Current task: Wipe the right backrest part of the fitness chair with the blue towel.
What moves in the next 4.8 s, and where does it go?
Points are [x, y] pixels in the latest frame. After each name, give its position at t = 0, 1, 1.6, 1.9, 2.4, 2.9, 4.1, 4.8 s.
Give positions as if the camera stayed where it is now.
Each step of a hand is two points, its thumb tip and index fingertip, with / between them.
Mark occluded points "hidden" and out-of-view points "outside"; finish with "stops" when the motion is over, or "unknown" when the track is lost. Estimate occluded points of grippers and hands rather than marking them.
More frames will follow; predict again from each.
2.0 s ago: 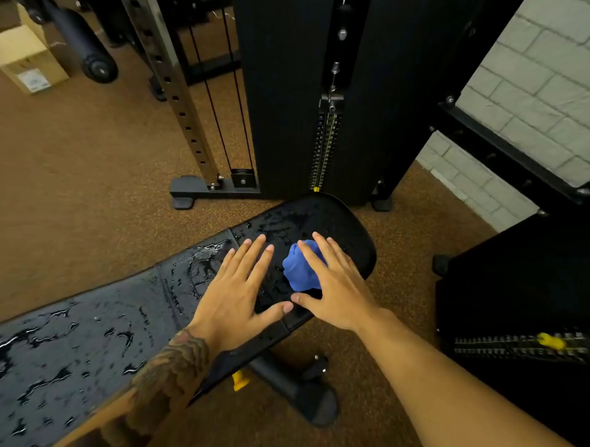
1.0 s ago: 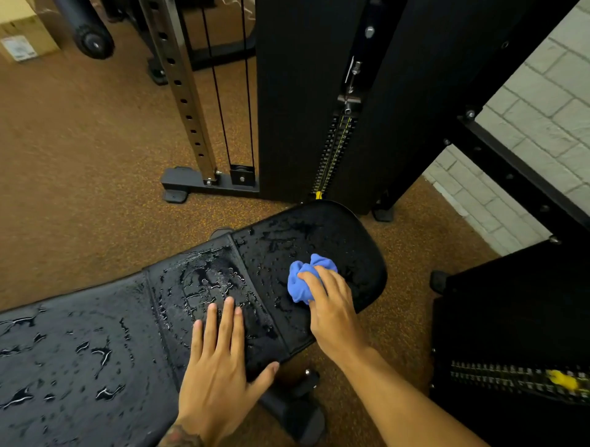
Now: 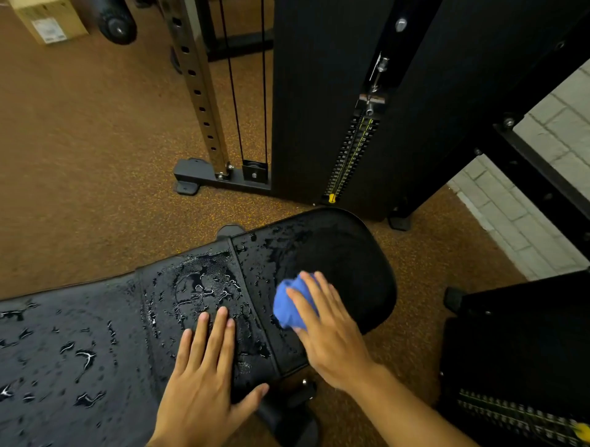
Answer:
blue towel: [293, 302] [345, 222] [324, 249] [284, 233] [297, 229] [309, 230] [312, 274] [246, 232]
left hand: [265, 390]/[228, 327] [263, 367]/[222, 309] [262, 366]/[221, 310] [263, 362]/[223, 301] [264, 357]/[224, 296] [264, 351]/[223, 287] [264, 349]/[224, 286] [263, 351]/[225, 291]
right hand: [298, 325]/[293, 286] [339, 239]/[348, 214] [326, 267]/[325, 236] [284, 252]/[286, 224] [297, 247]/[299, 219] [308, 246]/[310, 217] [315, 294]/[311, 263] [255, 246]/[247, 218]

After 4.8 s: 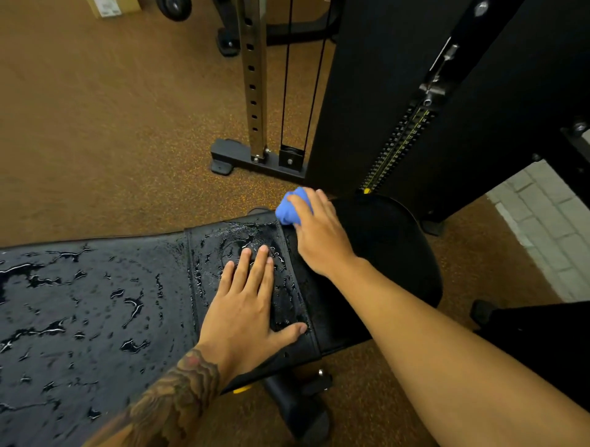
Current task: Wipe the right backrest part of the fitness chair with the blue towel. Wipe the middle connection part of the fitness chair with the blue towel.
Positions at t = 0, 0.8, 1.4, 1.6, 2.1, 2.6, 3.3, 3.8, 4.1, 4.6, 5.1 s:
blue towel: [293, 207] [350, 312] [317, 309] [255, 318] [279, 322] [274, 257] [239, 248] [267, 240] [231, 284] [240, 239] [236, 249]
left hand: [305, 325]/[268, 262] [299, 327]/[266, 261] [259, 337]/[229, 269] [253, 350]/[223, 281] [300, 359]/[299, 314] [282, 270]/[286, 241] [246, 260]/[240, 236] [272, 253]/[268, 229] [237, 305]/[236, 275] [241, 251]/[239, 229] [238, 263]/[236, 232]
right hand: [300, 222]/[296, 194] [365, 334]/[343, 303] [325, 329]/[308, 298] [268, 341]/[248, 305] [314, 345]/[316, 281] [306, 373]/[330, 303] [308, 360]/[331, 300] [305, 359]/[330, 298] stops

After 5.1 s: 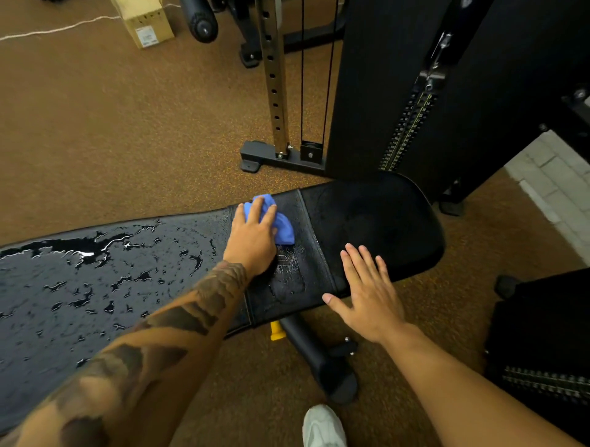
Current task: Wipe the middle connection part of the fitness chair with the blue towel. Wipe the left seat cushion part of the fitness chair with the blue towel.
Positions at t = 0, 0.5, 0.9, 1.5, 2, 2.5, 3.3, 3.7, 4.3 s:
blue towel: [268, 219] [281, 230] [299, 279] [306, 271] [253, 246] [241, 215] [209, 266] [196, 267] [203, 234]
left hand: [271, 229]/[267, 207] [279, 247]/[279, 223] [307, 303]/[309, 271] [310, 294]/[313, 265] [254, 264]/[254, 240] [236, 229]/[238, 206] [200, 274]/[186, 239] [159, 285]/[146, 252] [141, 288]/[130, 254]
right hand: [326, 294]/[345, 252] [329, 296]/[345, 251] [342, 306]/[345, 251] [340, 307]/[344, 252] [342, 306]/[345, 252] [341, 308]/[344, 253] [218, 294]/[230, 245] [183, 293]/[191, 246] [201, 251]/[203, 214]

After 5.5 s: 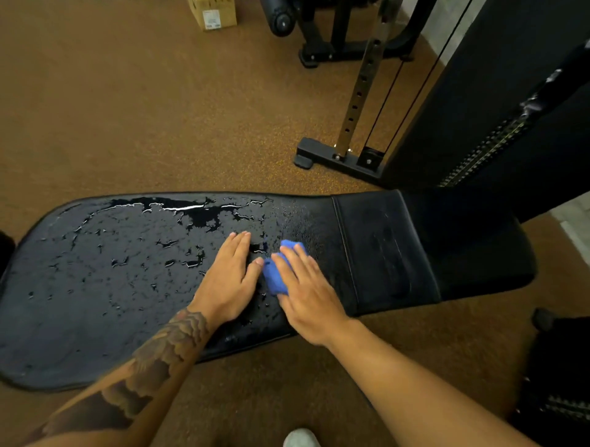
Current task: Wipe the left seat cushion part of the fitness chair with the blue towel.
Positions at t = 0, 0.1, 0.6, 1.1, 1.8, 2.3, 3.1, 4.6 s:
blue towel: [281, 267] [299, 280] [278, 286] [307, 263] [317, 285] [297, 300] [272, 298] [251, 207]
left hand: [260, 258]/[247, 230] [261, 261]/[247, 232] [247, 285]/[229, 247] [224, 363]/[198, 318] [222, 358]/[199, 317] [224, 351]/[200, 311] [246, 331]/[219, 294] [248, 333]/[221, 296]
right hand: [282, 292]/[277, 254] [304, 305]/[297, 265] [277, 312]/[277, 271] [301, 284]/[308, 249] [316, 309]/[319, 271] [299, 324]/[300, 284] [275, 323]/[274, 283] [258, 222]/[253, 197]

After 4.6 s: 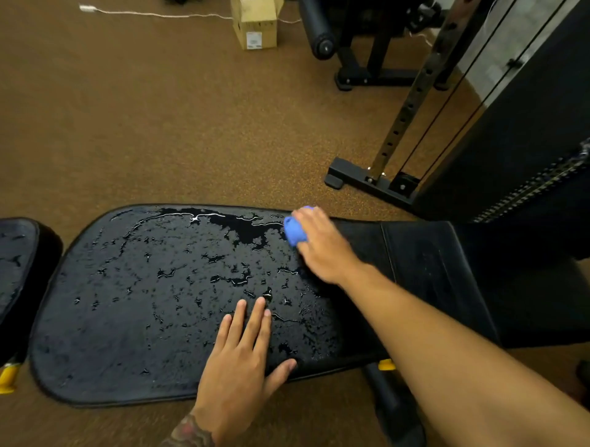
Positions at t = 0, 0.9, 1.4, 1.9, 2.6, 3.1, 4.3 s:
blue towel: [298, 228] [318, 260] [338, 268] [343, 287] [284, 258] [264, 244] [300, 232]
left hand: [292, 363]/[263, 318] [290, 361]/[262, 315] [290, 361]/[262, 315] [290, 361]/[263, 315] [291, 361]/[264, 315] [290, 362]/[263, 316] [289, 244]/[308, 220]
right hand: [305, 244]/[300, 217] [320, 281]/[318, 252] [338, 288]/[339, 257] [348, 308]/[345, 277] [296, 278]/[285, 248] [276, 260]/[265, 236] [329, 312]/[344, 274]

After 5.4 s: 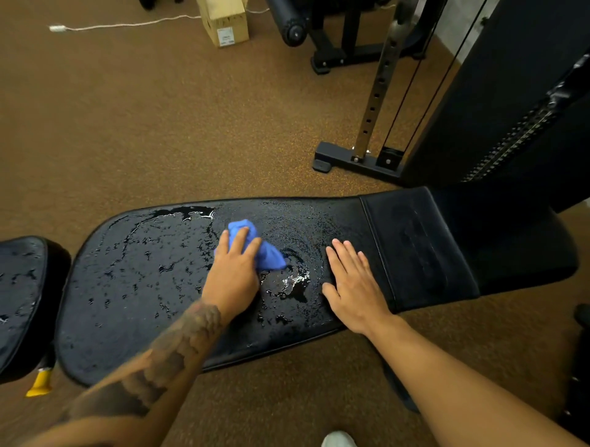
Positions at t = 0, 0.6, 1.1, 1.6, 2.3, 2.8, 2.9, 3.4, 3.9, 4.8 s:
blue towel: [254, 245] [270, 252] [293, 291] [277, 324] [283, 285] [276, 260] [289, 241] [247, 239] [266, 255] [255, 257]
left hand: [242, 269]/[253, 243] [260, 272]/[268, 247] [284, 315]/[297, 283] [275, 359]/[286, 323] [280, 311]/[291, 281] [273, 287]/[282, 260] [289, 261]/[295, 230] [245, 261]/[249, 228] [260, 277]/[258, 241] [183, 313]/[168, 265]
right hand: [328, 281]/[330, 244] [333, 280]/[329, 245] [335, 280]/[329, 246] [333, 281]/[328, 247] [334, 280]/[328, 246] [333, 280]/[328, 246] [333, 281]/[328, 248] [331, 280]/[328, 246] [320, 273]/[321, 240] [238, 276]/[237, 243]

